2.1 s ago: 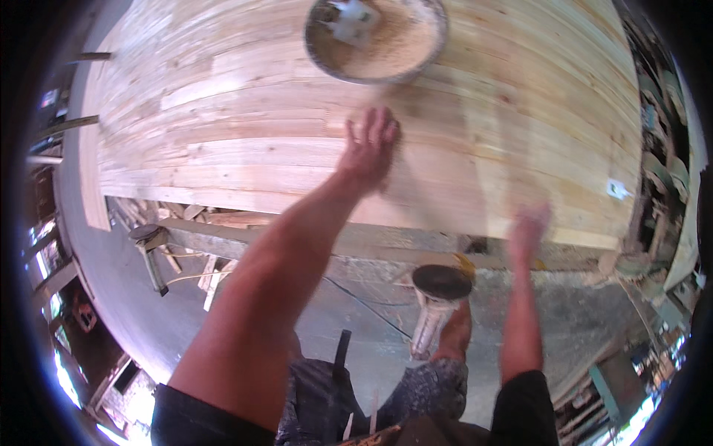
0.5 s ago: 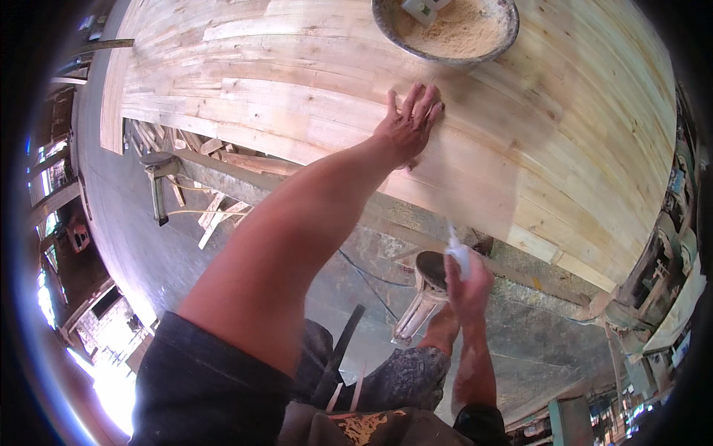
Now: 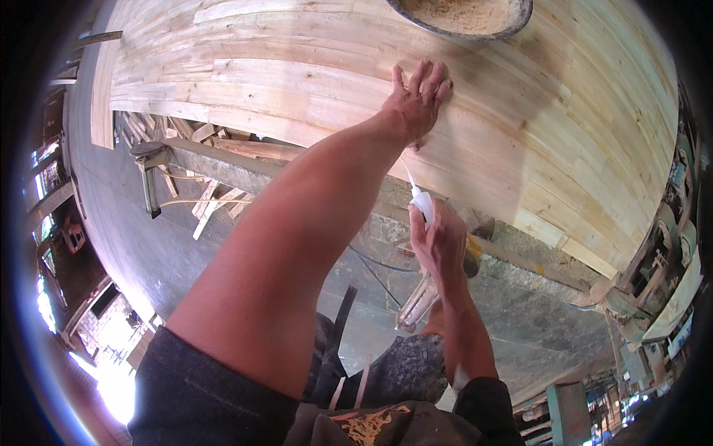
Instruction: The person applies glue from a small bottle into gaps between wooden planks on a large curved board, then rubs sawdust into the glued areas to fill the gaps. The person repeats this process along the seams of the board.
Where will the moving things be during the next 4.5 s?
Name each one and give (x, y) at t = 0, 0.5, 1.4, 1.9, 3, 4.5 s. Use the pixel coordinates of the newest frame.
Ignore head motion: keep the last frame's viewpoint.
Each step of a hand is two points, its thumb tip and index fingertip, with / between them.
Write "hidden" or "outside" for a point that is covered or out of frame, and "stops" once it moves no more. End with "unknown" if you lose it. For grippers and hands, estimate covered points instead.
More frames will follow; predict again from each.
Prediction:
small white glue bottle with thin nozzle: (423, 205) (422, 202) (465, 217) (488, 228) (524, 251) (463, 177)
right hand: (415, 208)/(427, 204) (411, 205)/(424, 193) (453, 218)/(463, 219) (477, 230)/(484, 232) (513, 249)/(517, 255) (451, 174)/(459, 167)

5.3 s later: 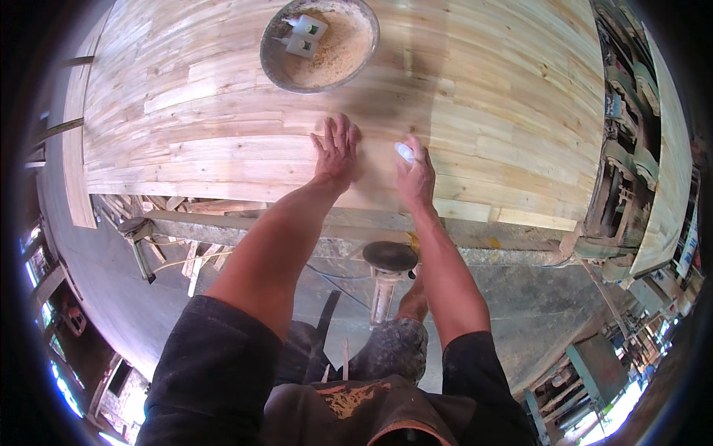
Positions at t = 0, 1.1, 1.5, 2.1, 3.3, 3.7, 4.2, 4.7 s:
left hand: (349, 170)/(349, 128) (329, 162)/(333, 111) (344, 175)/(342, 123) unknown
right hand: (398, 159)/(410, 137) (354, 264)/(379, 245) (364, 273)/(383, 253) (388, 272)/(407, 262) (455, 196)/(462, 190) (377, 206)/(370, 180) (386, 193)/(374, 173) (482, 260)/(486, 242)

